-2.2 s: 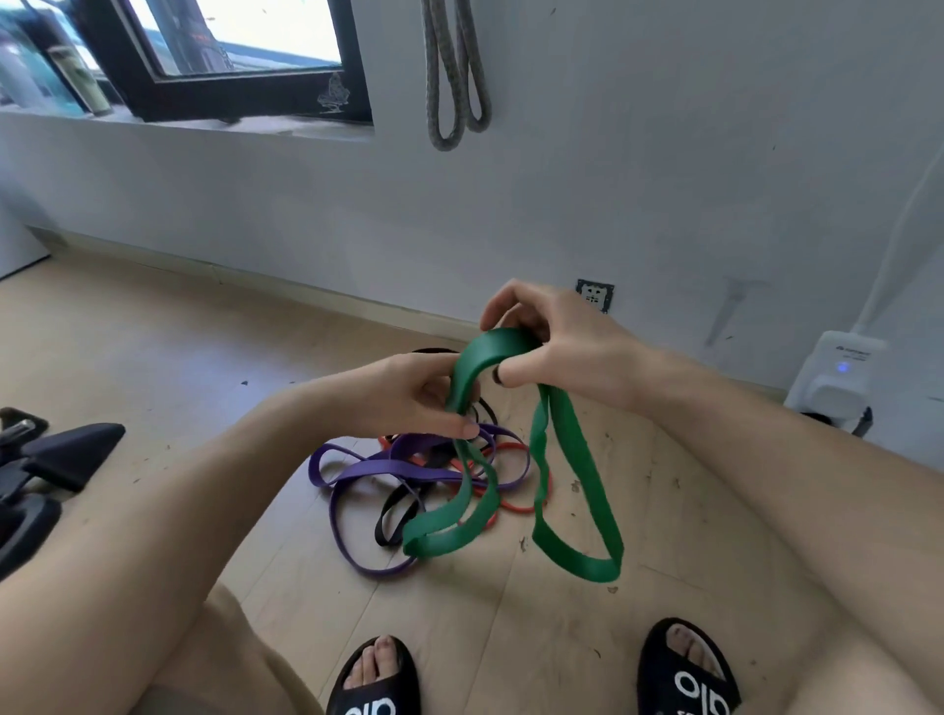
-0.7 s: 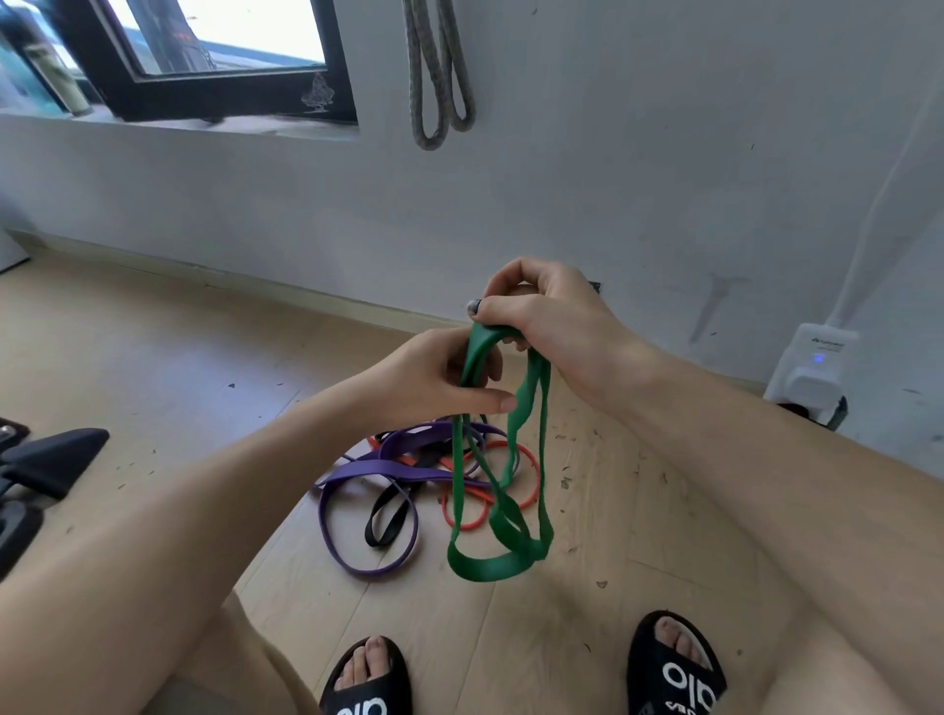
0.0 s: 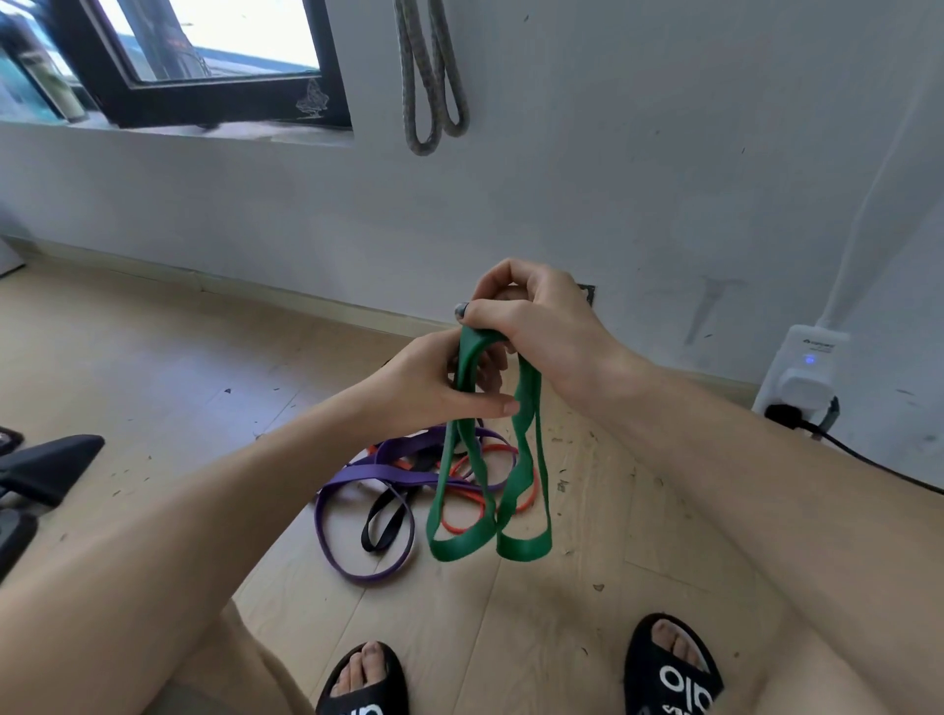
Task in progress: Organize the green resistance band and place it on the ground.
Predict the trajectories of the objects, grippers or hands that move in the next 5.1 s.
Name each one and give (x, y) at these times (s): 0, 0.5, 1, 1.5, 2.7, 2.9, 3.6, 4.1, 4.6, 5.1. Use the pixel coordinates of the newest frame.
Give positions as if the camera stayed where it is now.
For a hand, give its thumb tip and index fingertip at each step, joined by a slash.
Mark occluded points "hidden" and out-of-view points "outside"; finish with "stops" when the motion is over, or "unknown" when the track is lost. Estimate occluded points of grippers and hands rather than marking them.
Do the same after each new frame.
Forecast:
green resistance band: (472, 354) (483, 363) (494, 374) (483, 363) (459, 372) (465, 360) (463, 363) (396, 405) (221, 512) (186, 617)
left hand: (518, 404)/(501, 373) (525, 397)/(522, 368) (527, 407)/(500, 387) (511, 381)/(482, 371) (485, 417)/(484, 371) (479, 387)/(473, 366) (479, 400)/(476, 379) (394, 441)/(380, 428) (181, 572)/(157, 559) (134, 683)/(119, 683)
right hand: (462, 311)/(474, 309) (466, 290)/(481, 286) (495, 273)/(518, 253) (563, 263)/(570, 259) (447, 290)/(472, 305) (477, 260)/(501, 286) (502, 251)/(524, 285) (480, 416)/(471, 371) (331, 475)/(328, 450) (259, 574)/(264, 547)

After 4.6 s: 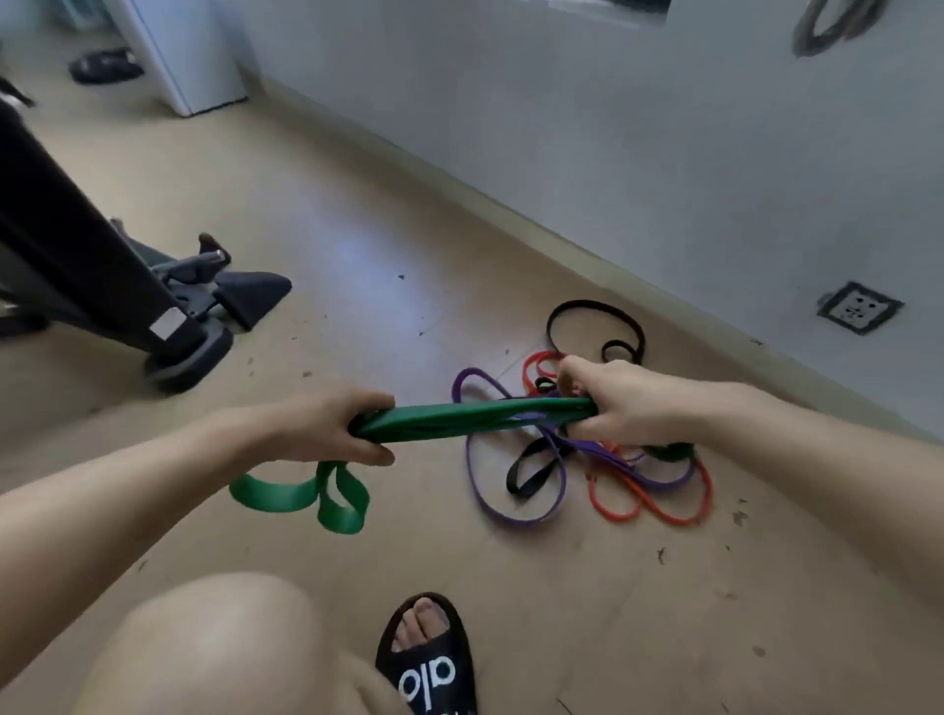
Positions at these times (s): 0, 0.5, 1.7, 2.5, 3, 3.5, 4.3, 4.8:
green resistance band: (443, 420) (347, 487) (322, 488) (337, 468) (355, 465) (328, 493) (323, 475) (328, 469)
left hand: (388, 461)/(374, 441) (295, 518)/(284, 513) (257, 585)/(233, 534) (351, 495)/(328, 442) (352, 483)/(343, 469) (240, 568)/(259, 532) (294, 543)/(261, 483) (319, 496)/(306, 460)
right hand: (565, 429)/(568, 400) (415, 472)/(423, 448) (419, 418)/(403, 411) (468, 414)/(471, 391) (426, 432)/(406, 400) (419, 413)/(404, 414) (422, 440)/(398, 398) (428, 436)/(412, 397)

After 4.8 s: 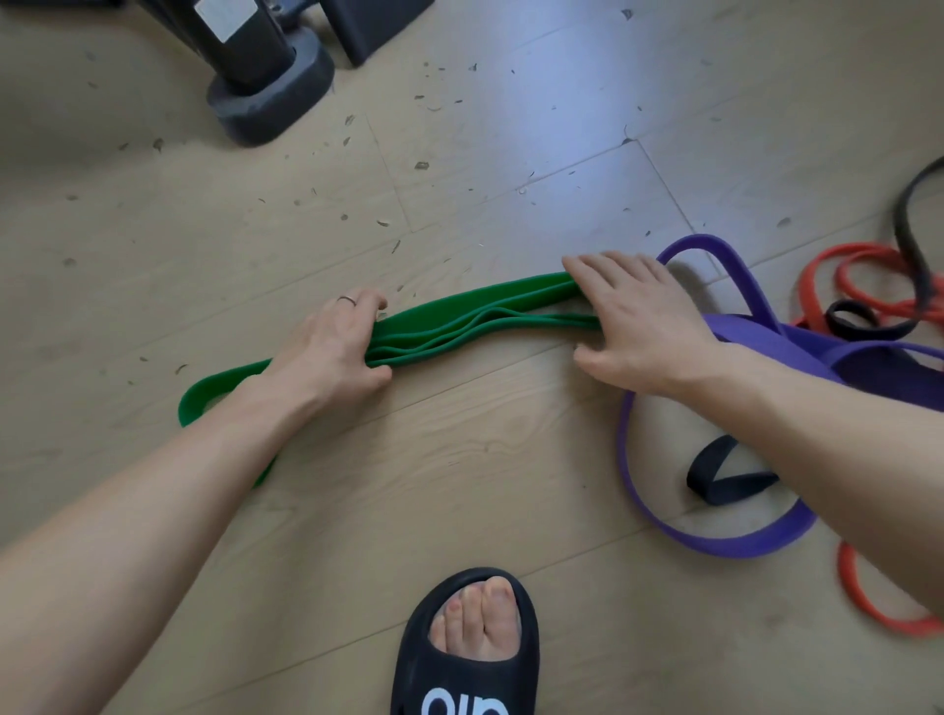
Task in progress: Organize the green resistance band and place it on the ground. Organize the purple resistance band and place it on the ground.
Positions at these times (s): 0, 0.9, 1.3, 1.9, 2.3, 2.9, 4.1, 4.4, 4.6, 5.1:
green resistance band: (410, 333) (426, 322) (401, 323) (415, 327) hidden hidden hidden hidden hidden hidden
purple resistance band: (774, 345) (774, 345) (774, 345) (794, 351) (863, 362) hidden hidden hidden hidden hidden
left hand: (388, 369)/(384, 309) (435, 363)/(426, 317) (427, 371)/(406, 288) (483, 373)/(475, 279) (599, 421)/(619, 328) unknown
right hand: (577, 344)/(571, 264) (543, 324)/(531, 273) (541, 331)/(531, 260) (673, 303)/(691, 269) (724, 282)/(727, 297) unknown

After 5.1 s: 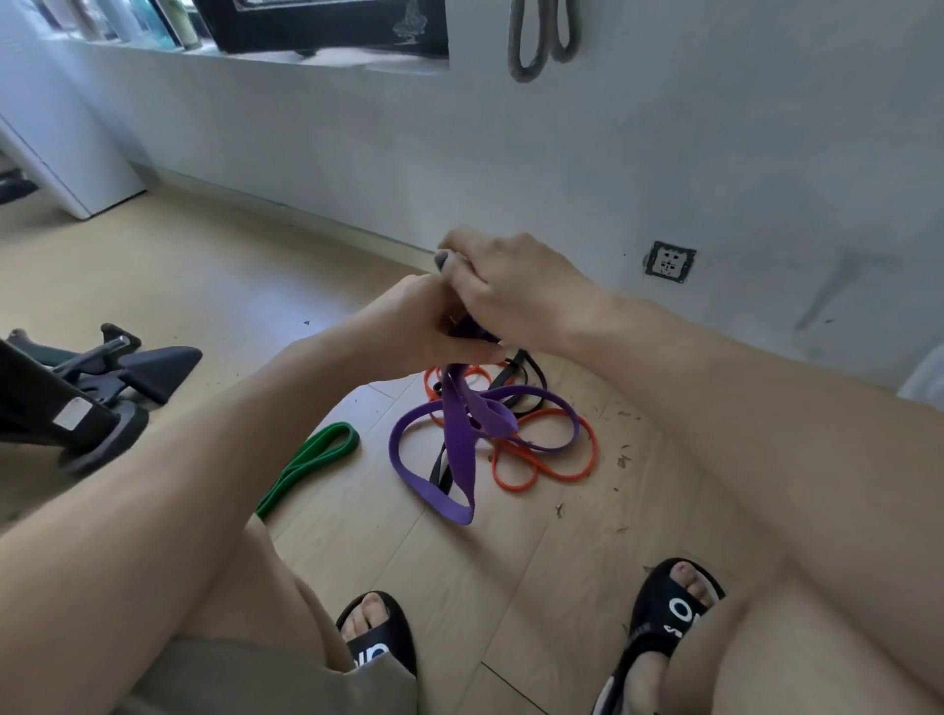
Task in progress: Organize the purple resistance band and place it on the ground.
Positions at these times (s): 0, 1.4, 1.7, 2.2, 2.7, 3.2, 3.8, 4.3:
purple resistance band: (460, 395) (449, 381) (455, 376) (434, 362) (446, 365) (448, 373) (444, 320) (443, 369)
left hand: (498, 349)/(466, 349) (517, 340)/(519, 302) (511, 325)/(516, 286) (522, 288)/(493, 302) (511, 295)/(495, 304) (520, 330)/(519, 309) (504, 308)/(480, 306) (520, 314)/(502, 318)
right hand: (447, 251)/(447, 270) (486, 238)/(470, 272) (462, 225)/(476, 253) (528, 192)/(551, 219) (546, 211)/(567, 230) (475, 248)/(475, 300) (569, 223)/(574, 232) (472, 264)/(486, 322)

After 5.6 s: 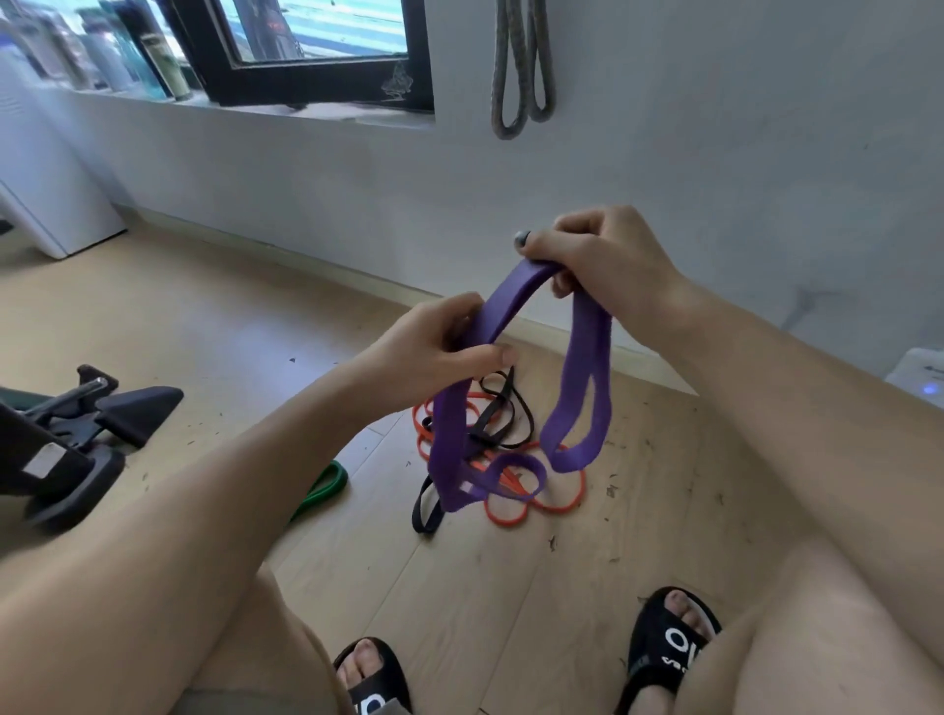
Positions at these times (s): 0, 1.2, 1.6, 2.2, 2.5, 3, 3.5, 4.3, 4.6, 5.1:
purple resistance band: (479, 327) (486, 317) (488, 329) (490, 331) (490, 327) (474, 352) (491, 328) (519, 322) (512, 320) (503, 332)
left hand: (519, 355)/(475, 350) (492, 322)/(461, 360) (498, 345)/(468, 377) (501, 352)/(491, 369) (497, 347)/(477, 368) (505, 362)/(492, 372) (497, 359)/(469, 371) (504, 366)/(477, 378) (492, 348)/(479, 365) (507, 365)/(498, 370)
right hand: (516, 237)/(543, 274) (550, 266)/(580, 298) (549, 271)/(583, 300) (551, 264)/(581, 297) (550, 268)/(582, 303) (463, 321)/(506, 353) (499, 281)/(545, 313) (559, 261)/(594, 287) (542, 291)/(552, 334) (483, 313)/(522, 336)

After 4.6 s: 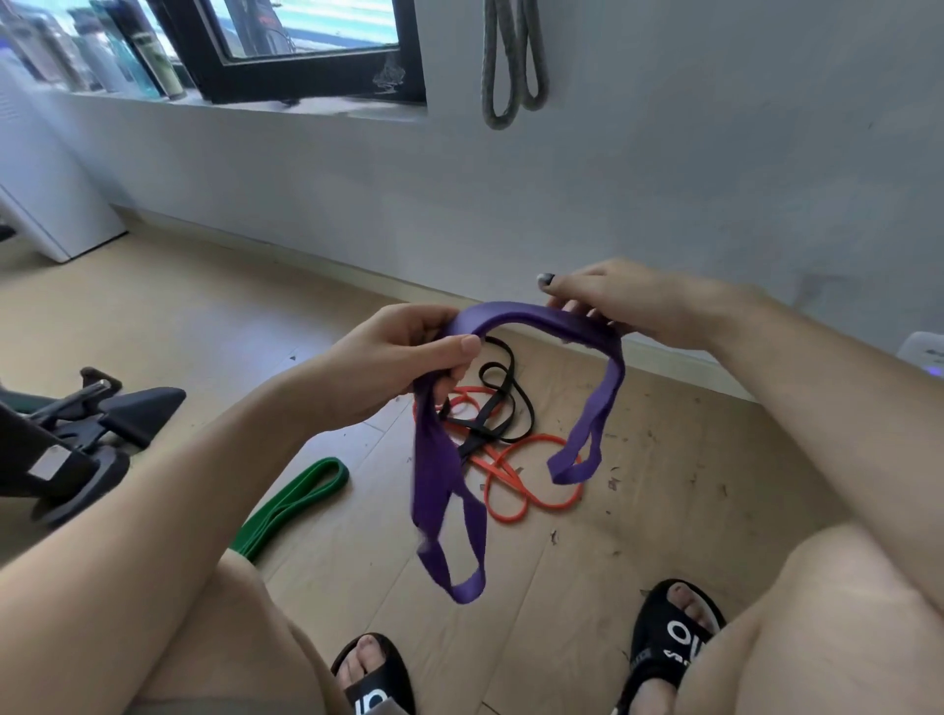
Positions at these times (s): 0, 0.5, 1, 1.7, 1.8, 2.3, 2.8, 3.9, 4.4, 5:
purple resistance band: (501, 314) (491, 327) (495, 317) (510, 310) (515, 310) (529, 325) (522, 302) (552, 331) (563, 292) (535, 380)
left hand: (479, 344)/(468, 361) (496, 361)/(488, 366) (486, 371)/(459, 380) (495, 376)/(474, 377) (500, 376)/(462, 377) (493, 368)/(462, 367) (479, 382)/(450, 380) (493, 382)/(474, 391) (475, 378)/(460, 405) (432, 359)/(417, 374)
right hand: (532, 284)/(544, 328) (470, 308)/(510, 331) (497, 293)/(539, 323) (486, 282)/(527, 301) (490, 281)/(533, 302) (477, 284)/(503, 329) (486, 275)/(529, 301) (471, 294)/(515, 316) (528, 272)/(565, 293) (475, 326)/(485, 367)

